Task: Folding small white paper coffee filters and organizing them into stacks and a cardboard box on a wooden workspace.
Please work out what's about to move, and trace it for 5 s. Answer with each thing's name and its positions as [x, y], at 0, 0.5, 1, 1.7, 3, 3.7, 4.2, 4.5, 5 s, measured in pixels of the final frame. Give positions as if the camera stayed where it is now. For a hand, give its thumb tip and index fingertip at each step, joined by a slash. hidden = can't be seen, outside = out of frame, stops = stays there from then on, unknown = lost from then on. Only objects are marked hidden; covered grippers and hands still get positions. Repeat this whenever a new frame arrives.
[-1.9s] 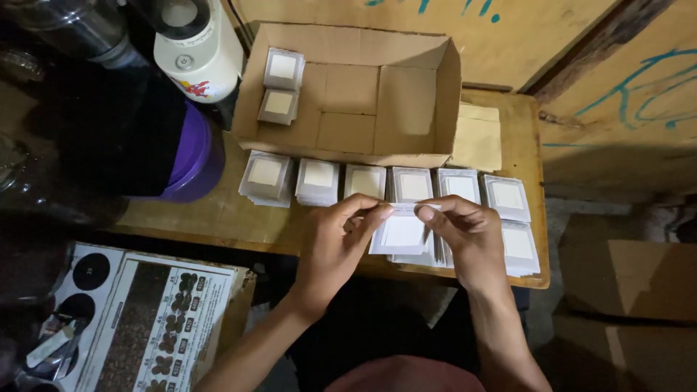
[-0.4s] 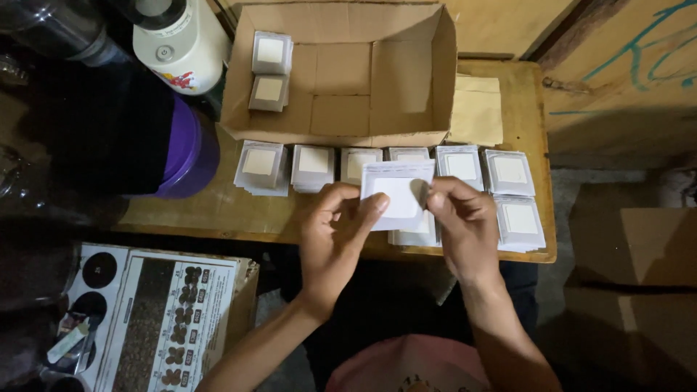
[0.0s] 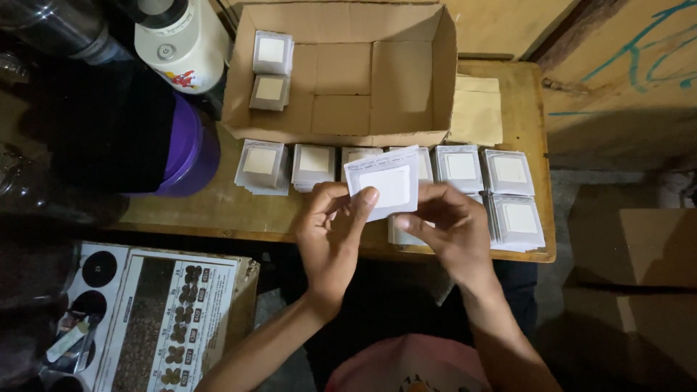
white paper coffee filter: [383, 184] [395, 191] [407, 200] [402, 210] [439, 216] [413, 216] [381, 200] [401, 215] [395, 209]
left hand: [381, 187]/[369, 200] [389, 199]/[380, 205] [403, 209]/[387, 220] [398, 198]/[394, 220] [414, 221]/[417, 216] [408, 206]/[400, 209] [371, 187]/[365, 207] [400, 205]/[380, 218] [390, 200]/[383, 201]
right hand: [391, 223]/[400, 199] [392, 224]/[391, 216] [394, 225]/[393, 215] [400, 222]/[407, 217] [446, 215]/[430, 179] [427, 209]/[430, 204] [414, 224]/[413, 216] [388, 237]/[382, 229] [412, 234]/[412, 219]

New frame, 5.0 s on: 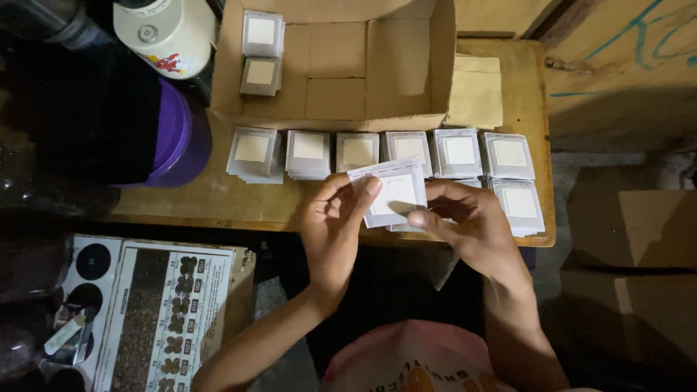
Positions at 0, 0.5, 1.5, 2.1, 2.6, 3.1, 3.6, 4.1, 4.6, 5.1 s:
white paper coffee filter: [390, 193] [394, 162] [341, 227] [354, 205] stops
left hand: [384, 184]/[377, 185] [394, 199]/[352, 145] [333, 230]/[325, 224] [336, 210]/[328, 197] [346, 215]/[343, 199] [339, 214]/[332, 201] [298, 172]/[295, 167] [285, 120]/[286, 112] [232, 70]/[240, 60] [245, 85]/[242, 76]
right hand: [408, 219]/[408, 204] [406, 191]/[423, 150] [353, 269]/[356, 237] [345, 262]/[351, 224] [339, 269]/[344, 224] [344, 277]/[332, 249] [414, 253]/[404, 236] [443, 189]/[432, 164] [353, 85]/[344, 84] [295, 73]/[265, 70]

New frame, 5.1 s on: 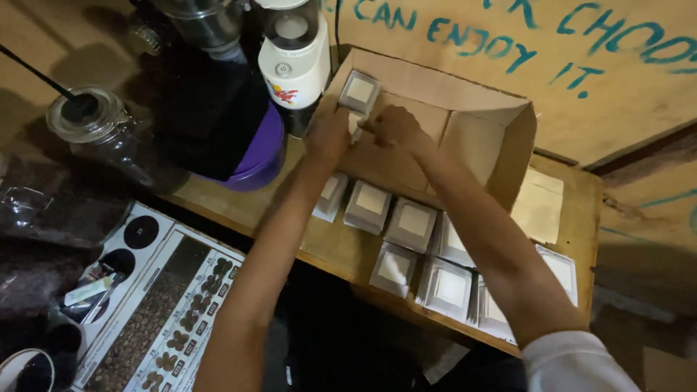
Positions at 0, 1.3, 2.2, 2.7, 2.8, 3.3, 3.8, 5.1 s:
white paper coffee filter: [354, 125] [429, 192] [466, 269] [468, 271] [467, 277] [455, 243] [498, 259] [491, 267]
left hand: [342, 131]/[343, 123] [419, 183]/[410, 172] [463, 249]/[464, 252] [468, 254]/[464, 248] [473, 258]/[471, 255] [449, 226]/[455, 226] [489, 284]/[486, 271] [484, 261]/[482, 258]
right hand: [386, 135]/[360, 124] [430, 185]/[441, 180] [494, 256]/[488, 256] [507, 252]/[499, 258] [487, 259]/[485, 263] [483, 267]/[475, 272] [504, 261]/[509, 265] [500, 271]/[503, 269]

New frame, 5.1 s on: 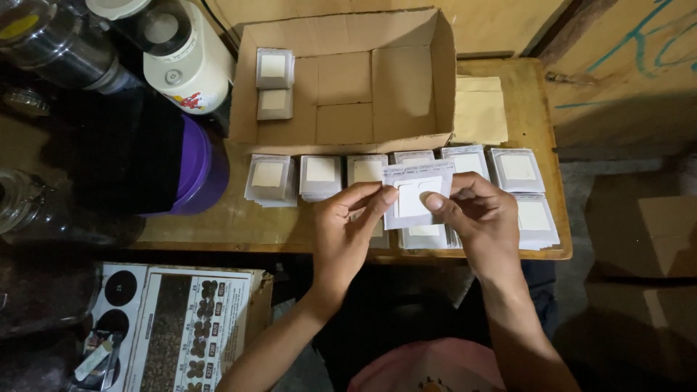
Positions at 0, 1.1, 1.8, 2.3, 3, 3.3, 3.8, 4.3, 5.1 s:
white paper coffee filter: [417, 195] [411, 197] [425, 203] [400, 189] [382, 191] [393, 193] [415, 213] [430, 217] [411, 188]
left hand: [397, 193]/[398, 191] [400, 192]/[393, 189] [420, 209]/[402, 176] [414, 204]/[388, 174] [392, 196]/[365, 195] [408, 202]/[381, 194] [442, 226]/[411, 216] [427, 210]/[416, 209] [414, 203]/[401, 185]
right hand: [425, 195]/[430, 192] [443, 181]/[431, 213] [413, 209]/[430, 200] [409, 213]/[417, 194] [388, 228]/[396, 223] [411, 207]/[420, 202] [437, 191]/[430, 209] [424, 199]/[432, 203] [425, 200]/[433, 181]

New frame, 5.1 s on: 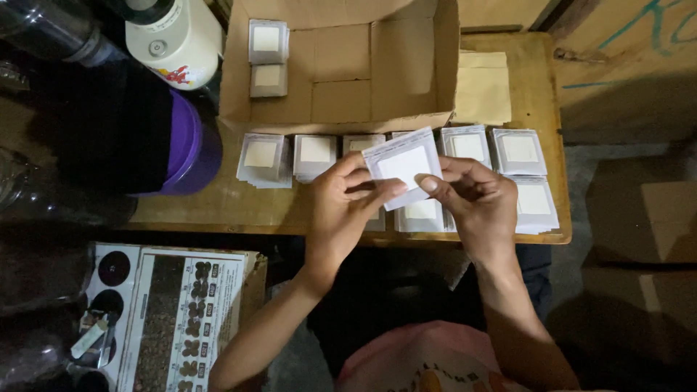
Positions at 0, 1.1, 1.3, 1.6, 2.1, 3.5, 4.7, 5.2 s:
white paper coffee filter: [404, 168] [374, 192] [356, 193] [361, 216] [342, 219] [359, 211] [349, 218] [349, 218]
left hand: [405, 183]/[393, 164] [352, 195]/[360, 199] [336, 198]/[343, 196] [348, 215]/[343, 218] [327, 216]/[323, 212] [351, 219]/[345, 208] [264, 115]/[257, 114] [229, 80]/[233, 65]
right hand: [419, 181]/[428, 161] [399, 198]/[403, 198] [391, 209]/[395, 208] [381, 217]/[391, 196] [357, 264]/[358, 230] [346, 279]/[358, 235] [353, 179]/[343, 162] [301, 85]/[303, 74]

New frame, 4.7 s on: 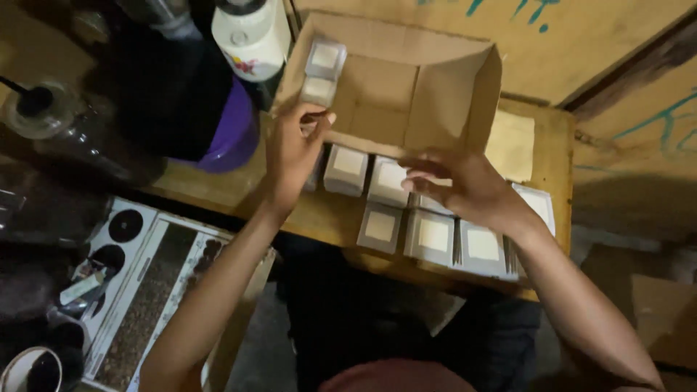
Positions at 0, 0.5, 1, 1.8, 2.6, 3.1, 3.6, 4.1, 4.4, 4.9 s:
white paper coffee filter: [317, 90] [317, 90] [315, 90] [347, 85] [404, 205] [396, 228] [386, 232] [387, 228] [392, 232] [370, 221]
left hand: [333, 116]/[325, 114] [296, 81]/[303, 70] [292, 84]/[296, 62] [294, 69]/[298, 61] [398, 197]/[394, 200] [375, 221]/[373, 224] [361, 226]/[364, 226] [383, 224]/[371, 235] [388, 237]/[367, 242] [353, 213]/[345, 228]
right hand: [406, 185]/[398, 170] [357, 102]/[359, 94] [303, 88]/[334, 76] [344, 89]/[351, 73] [413, 196]/[416, 197] [397, 218]/[395, 222] [389, 214]/[387, 221] [394, 214]/[394, 213] [401, 215]/[395, 221] [379, 236]/[378, 232]

